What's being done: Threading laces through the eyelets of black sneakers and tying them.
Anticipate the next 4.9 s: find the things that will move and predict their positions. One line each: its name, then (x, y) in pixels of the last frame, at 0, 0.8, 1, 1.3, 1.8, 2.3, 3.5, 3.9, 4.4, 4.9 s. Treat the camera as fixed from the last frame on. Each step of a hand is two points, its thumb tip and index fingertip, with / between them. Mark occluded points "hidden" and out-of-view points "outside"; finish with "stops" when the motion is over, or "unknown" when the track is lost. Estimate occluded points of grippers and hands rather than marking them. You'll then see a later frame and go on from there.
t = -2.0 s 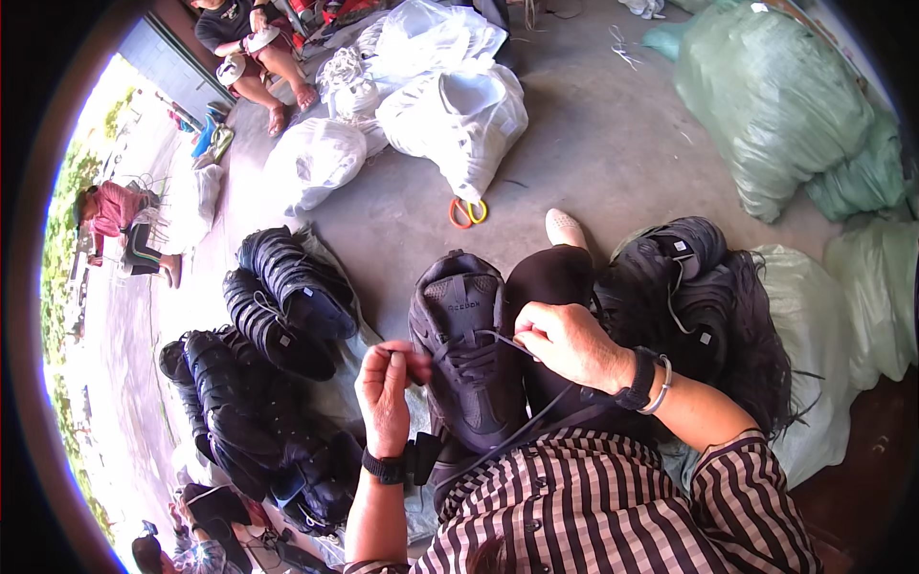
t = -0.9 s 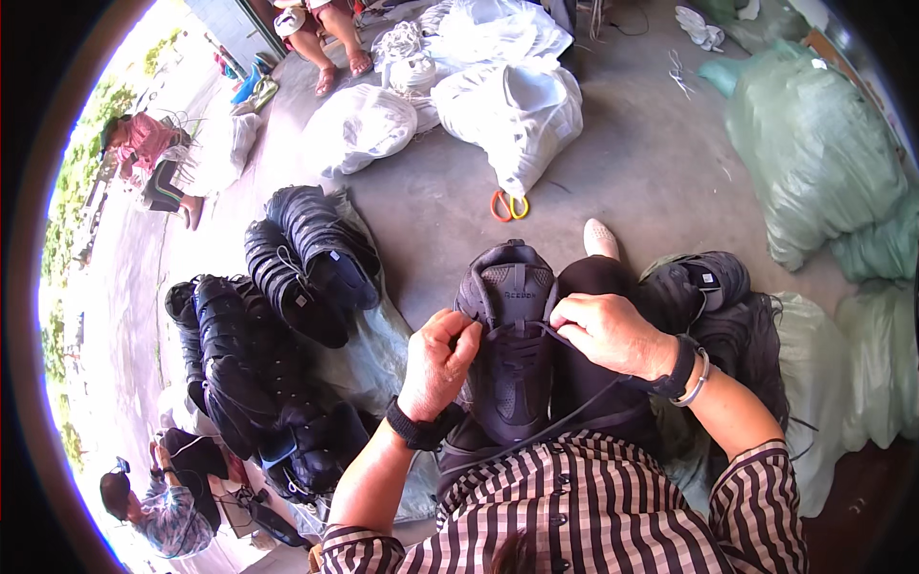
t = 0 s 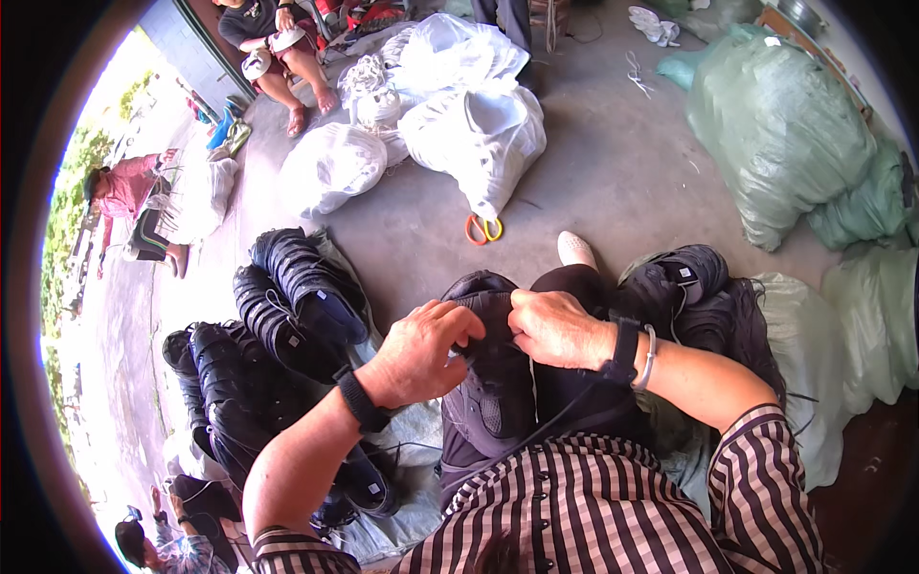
black shoelace: (491, 349) (567, 252) (678, 258) (555, 311) (485, 365) (491, 362) (488, 355) stops
left hand: (463, 356)/(476, 339) (514, 357)/(503, 354) (498, 337)/(496, 329) (466, 354)/(453, 348) (464, 351)/(457, 344) (468, 359)/(465, 351) (459, 369)/(461, 356) (465, 368)/(460, 361) (471, 363)/(464, 360) (473, 361)/(466, 353)
right hand: (520, 336)/(524, 332) (669, 80)/(606, 57) (894, 168)/(862, 106) (664, 261)/(657, 255) (518, 360)/(506, 350) (542, 377)/(517, 359) (513, 347)/(526, 343) (522, 350)/(524, 341) (517, 338)/(518, 339) (508, 351)/(518, 344)

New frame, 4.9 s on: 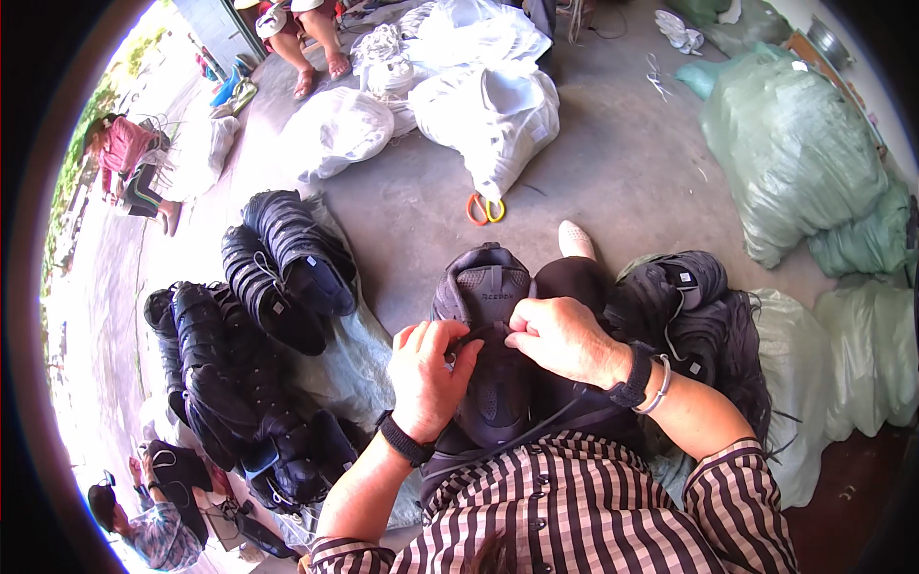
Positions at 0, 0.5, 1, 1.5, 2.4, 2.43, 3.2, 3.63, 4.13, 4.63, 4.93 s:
black sneaker upper with laces: (490, 352) (489, 353) (493, 351) (492, 351) (485, 353) (486, 354) (482, 353) (493, 351) (487, 350) (541, 358) (495, 349)
black shoelace: (490, 331) (501, 332) (500, 329) (498, 328) (462, 336) (463, 338) (471, 332) (536, 254) (644, 252) (686, 285) (513, 314)
left hand: (469, 343)/(463, 334) (477, 342)/(464, 336) (483, 344)/(469, 340) (481, 336)/(470, 330) (434, 357)/(428, 351) (435, 361)/(429, 353) (436, 305)/(456, 287) (477, 335)/(468, 324) (456, 313)/(456, 297) (426, 231)/(440, 262) (244, 280)/(250, 280)
right hand: (507, 335)/(518, 329) (529, 342)/(538, 334) (526, 317)/(530, 310) (521, 327)/(524, 329) (478, 312)/(474, 311) (476, 316)/(472, 318) (524, 273)/(524, 269) (608, 206)/(603, 207) (851, 170)/(854, 163) unknown

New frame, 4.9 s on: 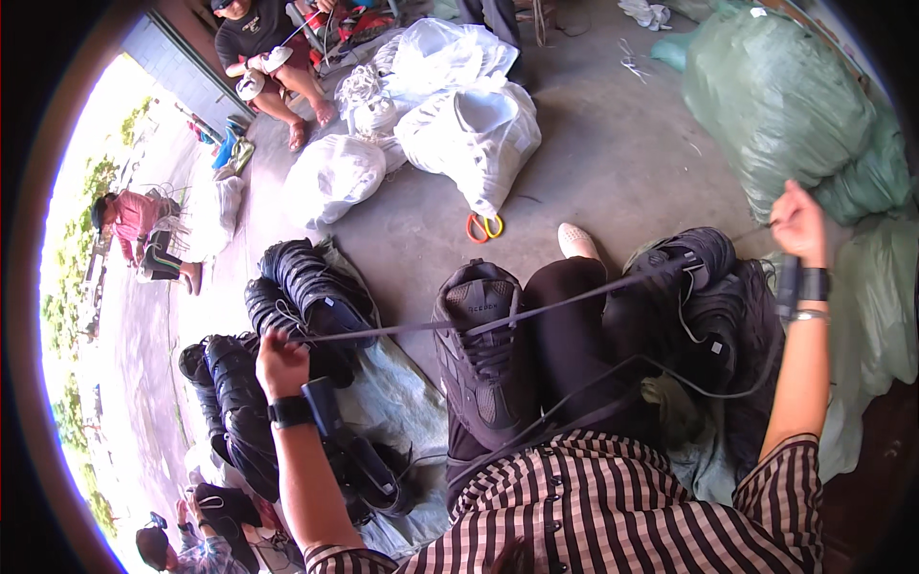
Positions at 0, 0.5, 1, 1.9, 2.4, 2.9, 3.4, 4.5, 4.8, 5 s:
black shoelace: (495, 324) (486, 327) (492, 342) (489, 342) (488, 340) (472, 360) (482, 331) (510, 299) (489, 333) (485, 333)
left hand: (266, 329)/(271, 329) (412, 318)/(420, 321) (429, 351)/(445, 358) (450, 340)/(459, 354) (450, 339)/(439, 333) (457, 353)/(443, 343) (455, 297)/(463, 309) (387, 309)/(403, 314) (354, 320)/(368, 323) (296, 326)/(307, 325)
right hand: (787, 183)/(791, 193) (527, 272)/(516, 271) (532, 321)/(534, 318) (531, 324)/(534, 321) (537, 320)/(531, 315) (525, 334)/(523, 325) (484, 273)/(486, 285) (684, 168)/(669, 174) (559, 244)/(552, 251) (540, 269)/(534, 267)

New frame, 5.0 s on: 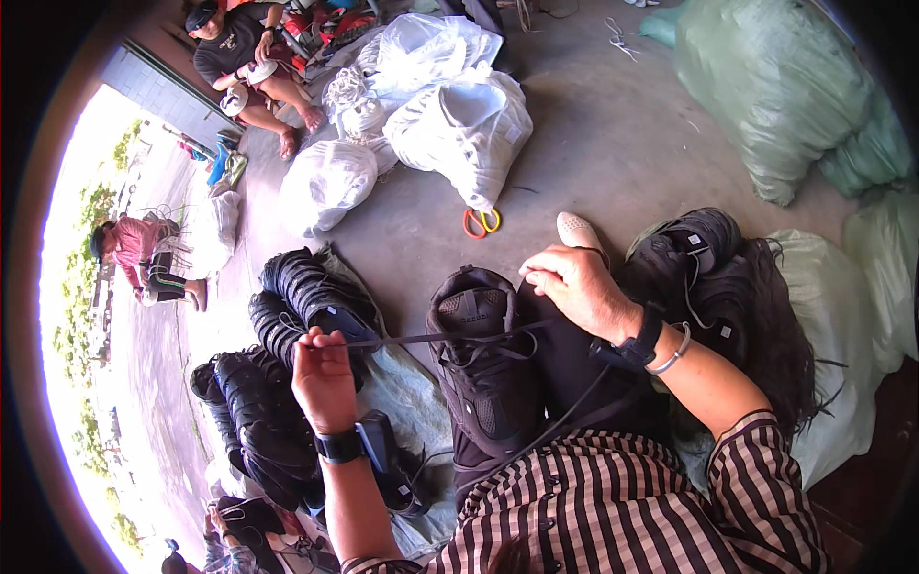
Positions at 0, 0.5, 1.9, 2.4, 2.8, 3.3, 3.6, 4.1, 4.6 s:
black shoelace: (481, 339) (485, 341) (476, 344) (481, 346) (487, 346) (490, 344) (490, 342) (501, 332) (488, 350)
left hand: (296, 343)/(306, 341) (451, 345)/(434, 338) (367, 331)/(373, 319) (431, 352)/(438, 362) (442, 346)/(446, 354) (444, 343)/(447, 351) (449, 343)/(454, 351) (448, 340)/(454, 349) (442, 338)/(444, 348)
right hand: (533, 270)/(528, 267) (530, 321)/(540, 320) (524, 319)/(534, 318) (522, 315)/(523, 304) (515, 315)/(516, 305) (537, 318)/(518, 314) (531, 316)/(522, 308) (501, 156)/(506, 153) (467, 329)/(458, 320)

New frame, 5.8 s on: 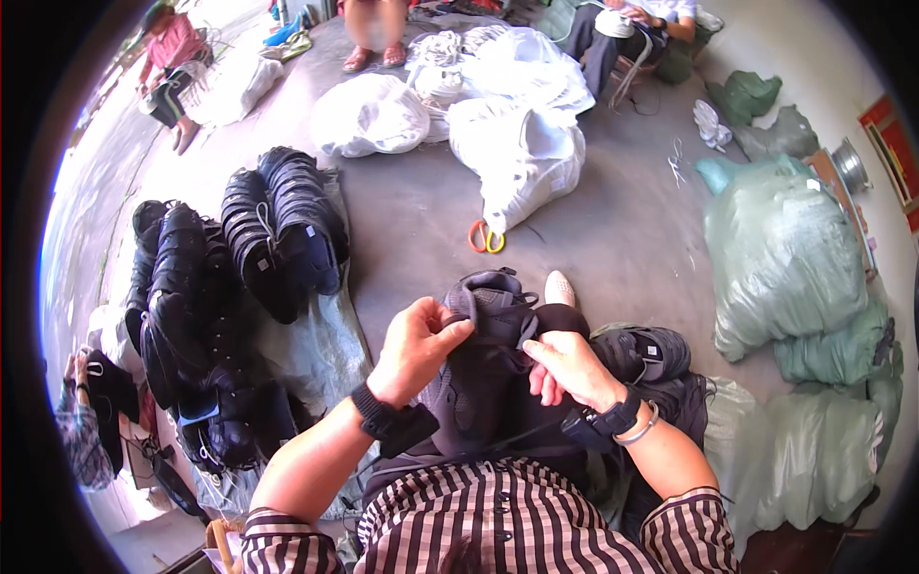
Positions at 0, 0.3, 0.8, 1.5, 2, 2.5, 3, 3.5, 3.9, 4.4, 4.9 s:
black sneaker upper with laces: (481, 359) (479, 366) (475, 366) (445, 358) (306, 313) (417, 339) hidden hidden hidden hidden hidden
black shoelace: (495, 344) (500, 358) (499, 368) (445, 365) (276, 285) (407, 316) hidden hidden hidden hidden hidden
stack of black sneaker uppers: hidden hidden hidden hidden (435, 370) (568, 332) (452, 357) (463, 360) (468, 366) (466, 362) (473, 356)
left hand: (467, 327)/(452, 330) (474, 358)/(450, 357) (429, 318)/(441, 318) (433, 276)/(445, 267) (278, 287)/(324, 267) (372, 271)/(388, 268) (426, 294)/(432, 294) (476, 337)/(458, 266) (482, 351)/(480, 274) (480, 350)/(466, 270) (463, 422)/(485, 367)
right hand: (528, 348)/(529, 367) (528, 368)/(535, 381) (527, 383)/(524, 389) (513, 364)/(506, 368) (459, 299)/(460, 290) (589, 280)/(581, 235) (501, 279)/(496, 275) (503, 283)/(502, 276) (519, 337)/(517, 305) (524, 346)/(525, 314) (529, 388)/(535, 360)

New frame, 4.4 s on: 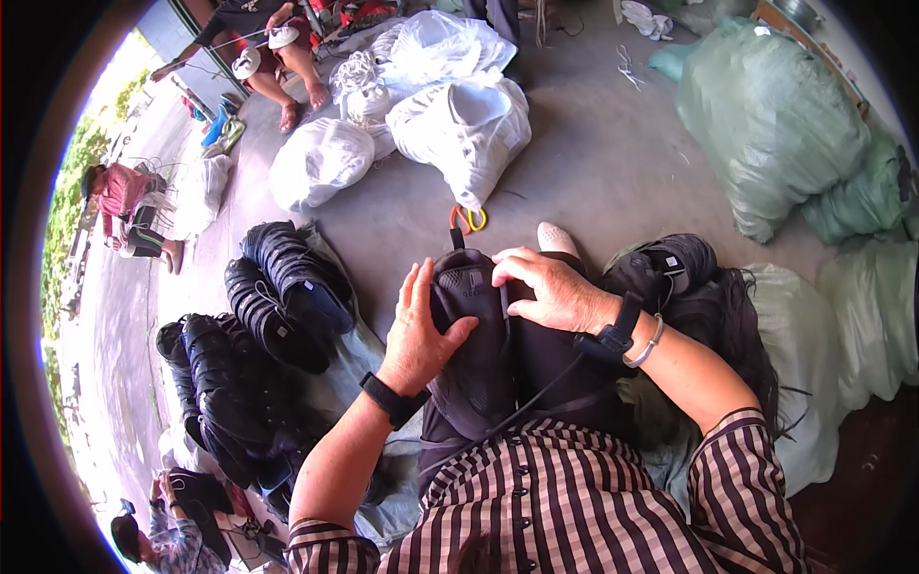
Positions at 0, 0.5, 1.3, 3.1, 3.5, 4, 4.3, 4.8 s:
left hand: (472, 330)/(430, 262) (477, 403)/(472, 345) (472, 467)/(472, 458) (466, 383)/(444, 341) (482, 377)/(436, 309) (484, 391)/(465, 317) (470, 369)/(436, 309) (472, 355)/(420, 295)
right hand: (512, 311)/(498, 280) (529, 350)/(521, 321) (576, 414)/(572, 408) (545, 353)/(535, 362) (467, 289)/(455, 294) (483, 280)/(475, 299) (508, 322)/(497, 316) (513, 347)/(514, 343)

